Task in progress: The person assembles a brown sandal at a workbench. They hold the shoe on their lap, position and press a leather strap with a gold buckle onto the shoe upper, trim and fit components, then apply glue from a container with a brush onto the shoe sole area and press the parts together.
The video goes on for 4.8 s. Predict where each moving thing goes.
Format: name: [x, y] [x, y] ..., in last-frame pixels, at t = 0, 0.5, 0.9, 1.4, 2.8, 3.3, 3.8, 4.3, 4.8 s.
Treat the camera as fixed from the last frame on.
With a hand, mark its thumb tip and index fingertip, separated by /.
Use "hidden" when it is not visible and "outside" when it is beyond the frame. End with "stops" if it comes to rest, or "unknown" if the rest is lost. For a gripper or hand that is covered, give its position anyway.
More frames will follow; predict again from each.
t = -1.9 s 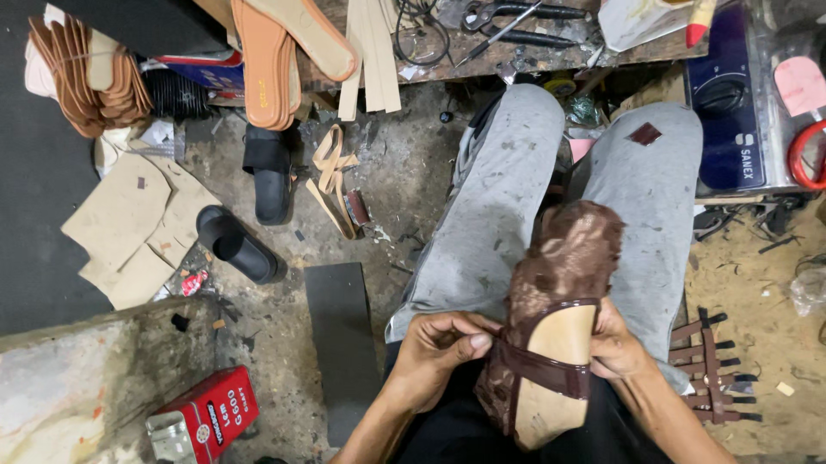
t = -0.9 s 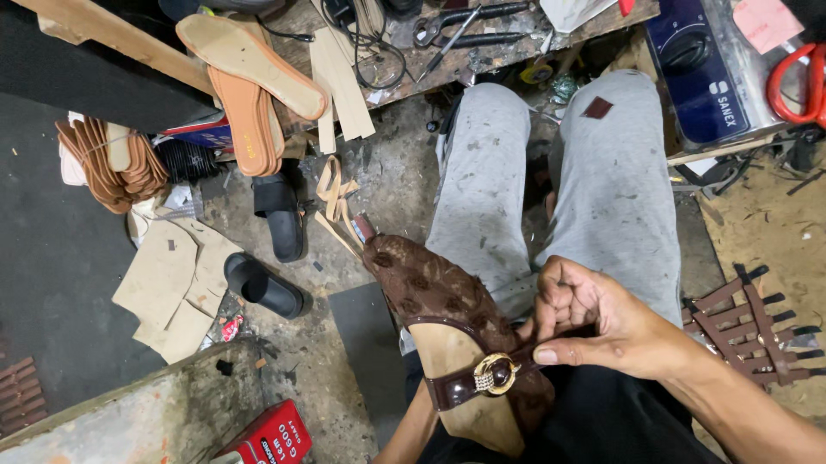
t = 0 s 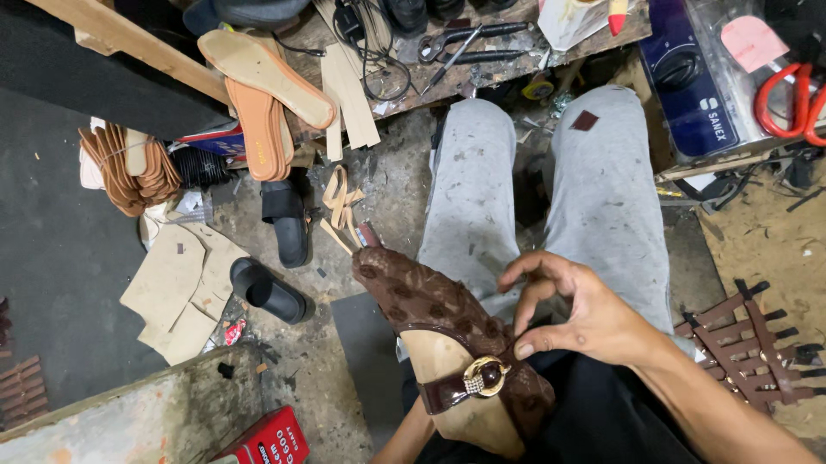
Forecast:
brown shoe on a wooden last: [452, 345] [451, 351] [569, 211] [589, 136] [556, 126] [555, 135] [543, 129] [545, 122] [530, 125]
brown leather strap with gold buckle: [475, 380] [479, 404] [505, 234] [536, 150] [588, 301] stops
pink heel template: [752, 43] [752, 43] [752, 43] [752, 43] [752, 43] [753, 35] [736, 40] [494, 127] [476, 133]
left hand: [455, 326]/[484, 328] [478, 334]/[515, 366] [478, 209]/[486, 203] [526, 169]/[525, 145] [500, 163]/[492, 91] [503, 171]/[487, 111] [497, 169]/[478, 110] [498, 162]/[481, 107] [491, 164]/[474, 110]
right hand: [518, 355]/[504, 285] [525, 352]/[460, 262] [756, 157]/outside [534, 174]/[552, 101] [629, 313]/[626, 242] [748, 74]/[795, 46] [722, 66]/[795, 13] [511, 156]/[527, 58] [497, 160]/[495, 64]

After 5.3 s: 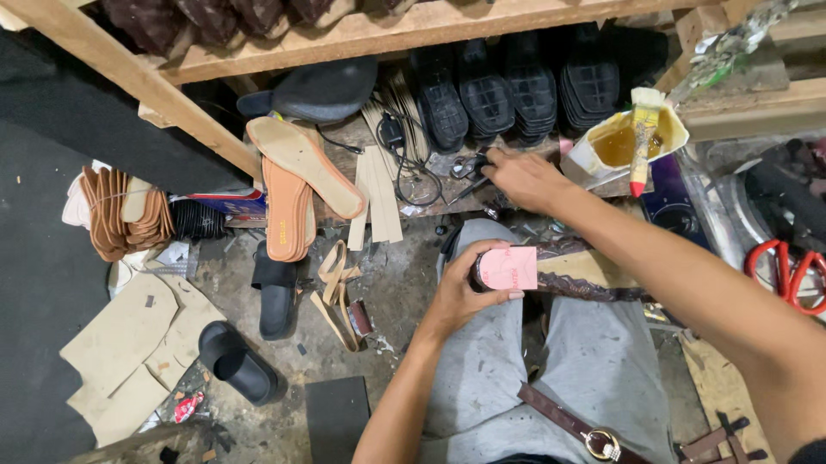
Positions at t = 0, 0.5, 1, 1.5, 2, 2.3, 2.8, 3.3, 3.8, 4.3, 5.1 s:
brown shoe on a wooden last: [565, 271] [566, 272] [567, 276] [568, 273] [566, 273] [568, 273] [582, 271] [563, 275] [557, 272] [563, 267] [515, 314]
brown leather strap with gold buckle: [600, 443] [600, 443] [600, 443] [600, 443] [600, 443] [600, 443] [600, 443] [600, 443] [600, 443] [600, 443] [705, 435]
pink heel template: [508, 268] [505, 269] [509, 268] [508, 268] [507, 267] [506, 267] [506, 269] [508, 177] [494, 165] [500, 173] [500, 173]
slim black and silver pen: [475, 184] [542, 175] [588, 273] [592, 271] [585, 273] [583, 277] [551, 277] [537, 182] [493, 182] [503, 181] [503, 181]
left hand: [517, 297]/[504, 245] [512, 296]/[499, 246] [518, 295]/[504, 248] [515, 296]/[503, 248] [514, 295]/[503, 247] [515, 296]/[503, 247] [516, 298]/[502, 244] [518, 302]/[502, 249] [517, 301]/[500, 250] [513, 291]/[495, 235] [507, 361]/[502, 306]
right hand: [503, 181]/[486, 171] [573, 212]/[566, 183] [587, 279]/[590, 267] [566, 265]/[560, 261] [557, 271]/[556, 267] [557, 271]/[554, 268] [528, 298]/[523, 250] [525, 195]/[512, 155] [507, 163]/[507, 148] [644, 362]/[648, 342] [716, 443]/[685, 420]

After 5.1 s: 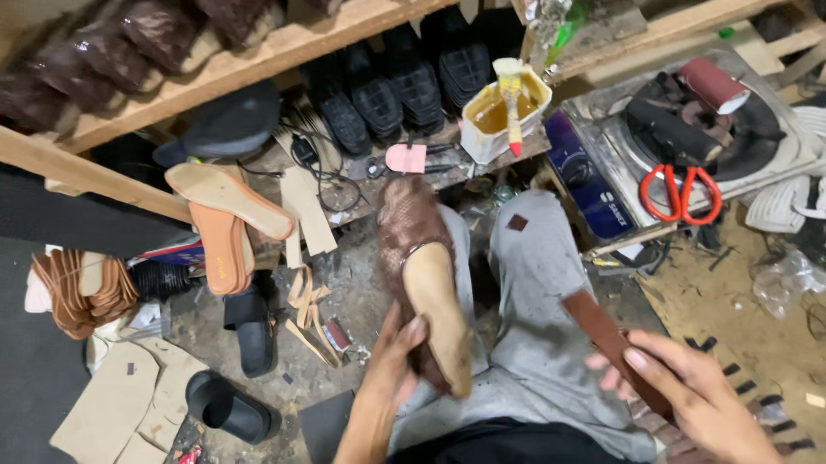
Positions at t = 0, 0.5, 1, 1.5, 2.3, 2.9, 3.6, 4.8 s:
brown shoe on a wooden last: [426, 284] [448, 381] [431, 355] [431, 355] [431, 355] [431, 355] [443, 386] [466, 410]
brown leather strap with gold buckle: [619, 351] [515, 321] [459, 310] [462, 359] [489, 405] [488, 409] [506, 462] outside
left hand: [423, 328]/[425, 282] [473, 436]/[420, 355] [441, 399]/[415, 342] [443, 386]/[449, 363] [385, 434]/[390, 440] [410, 429]/[410, 443] outside outside
right hand: [634, 356]/[610, 344] [552, 345]/[538, 306] [505, 362]/[497, 291] [527, 333]/[496, 303] [551, 395]/[542, 395] [537, 411]/[535, 405] [549, 453]/[537, 430] outside/[574, 443]

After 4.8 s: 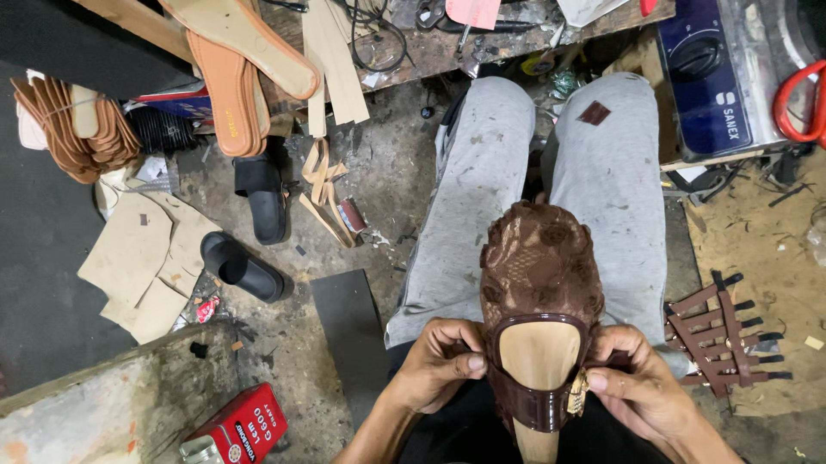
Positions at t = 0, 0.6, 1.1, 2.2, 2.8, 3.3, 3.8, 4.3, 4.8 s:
brown shoe on a wooden last: [539, 322] [482, 333] [458, 346] [548, 390] [550, 383] [642, 132] [547, 121] [521, 124] [519, 123]
brown leather strap with gold buckle: [549, 402] [506, 394] [478, 403] [497, 447] [515, 451] [556, 152] [526, 123] [528, 137] [526, 126]
left hand: [480, 360]/[476, 359] [467, 349]/[479, 325] [458, 355]/[470, 341] [517, 381]/[550, 382] [487, 379]/[520, 391] [520, 149]/[514, 141] [522, 158]/[521, 85] [527, 163]/[514, 57] [539, 148]/[505, 55]
right hand: [595, 379]/[599, 352] [566, 382]/[575, 380] [551, 384]/[571, 385] [556, 401]/[548, 389] [558, 304]/[562, 249] [603, 199]/[625, 162] [536, 156]/[540, 104] [544, 140]/[546, 125] [539, 135]/[543, 116]

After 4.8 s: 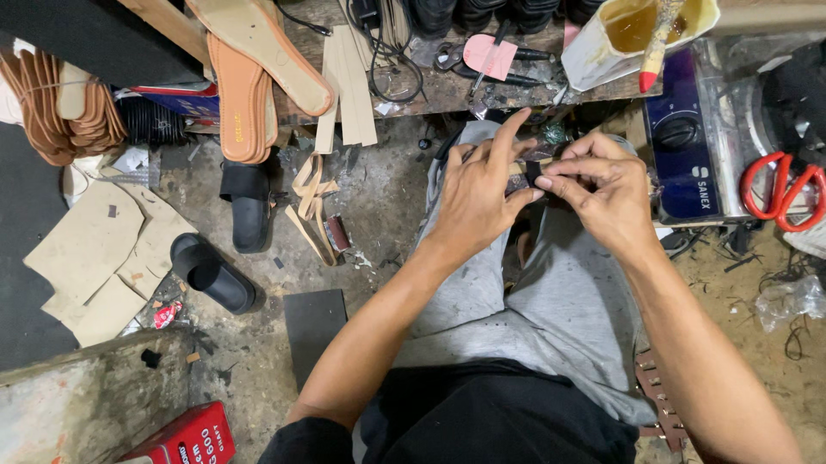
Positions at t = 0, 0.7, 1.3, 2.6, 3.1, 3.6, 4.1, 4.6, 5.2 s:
brown shoe on a wooden last: [536, 174] [550, 177] [546, 180] [567, 176] [555, 193] [559, 209] [571, 159] [547, 117] [573, 134]
brown leather strap with gold buckle: [532, 175] [537, 178] [536, 183] [532, 179] [528, 196] [524, 198] [568, 188] [566, 181] [590, 207]
red-handled scissors: [783, 186] [783, 186] [783, 186] [783, 186] [783, 186] [783, 186] [760, 194] [765, 279] [616, 267]
left hand: [541, 197]/[523, 111] [538, 197]/[528, 132] [538, 203]/[527, 142] [526, 207]/[533, 157] [522, 191]/[542, 157] [529, 222]/[572, 180] [560, 198]/[561, 138] [561, 179]/[522, 103] [596, 222]/[548, 122]
right hand: [541, 184]/[547, 168] [565, 177]/[568, 161] [539, 187]/[552, 166] [544, 202]/[538, 179] [534, 230]/[528, 206] [696, 203]/[700, 186] [744, 216]/[790, 195] [727, 262]/[713, 277] [596, 281]/[641, 251]

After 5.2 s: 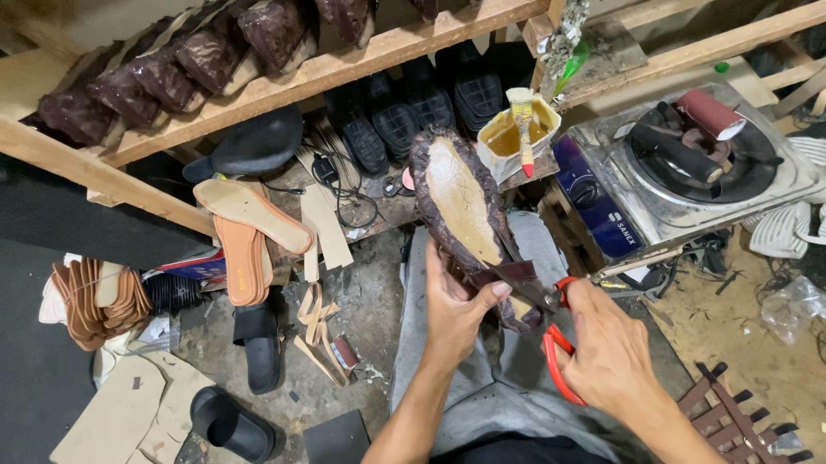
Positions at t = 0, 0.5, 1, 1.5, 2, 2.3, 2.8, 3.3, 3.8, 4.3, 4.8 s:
brown shoe on a wooden last: [471, 226] [467, 231] [496, 255] [487, 276] [493, 241] [495, 242] [496, 238] [489, 247] [506, 264] [498, 264] [498, 264]
brown leather strap with gold buckle: [503, 273] [485, 273] [463, 268] [461, 262] [462, 244] [466, 243] [463, 240] [463, 249] [480, 251] [470, 254] [470, 254]
red-handled scissors: [552, 316] [551, 321] [775, 205] [730, 172] stops
black-handled hammer: [674, 152] [674, 152] [674, 152] [674, 152] [674, 126] [683, 261] [493, 266] [572, 349] [620, 401] hidden hidden
yellow brush with red tip: [523, 129] [523, 129] [523, 129] [523, 129] [523, 129] [523, 129] [523, 129] [523, 129] [523, 129] [527, 111] [592, 77]
left hand: [508, 284]/[455, 221] [502, 277]/[451, 222] [466, 305]/[475, 240] [449, 321]/[441, 255] [420, 226]/[427, 226] [424, 222]/[432, 226] [425, 220]/[430, 225] [421, 239]/[424, 235] [449, 246]/[447, 240] [501, 172]/[479, 125] [503, 166]/[480, 127]
right hand: [547, 332]/[570, 297] [551, 328]/[570, 328] [759, 217]/[772, 214] [763, 160]/[768, 154] [639, 166]/[663, 135] [628, 269]/[622, 256] [487, 293]/[493, 284] [589, 352]/[577, 330] [601, 171]/[598, 156] [539, 115]/[520, 100] [587, 81]/[587, 61]

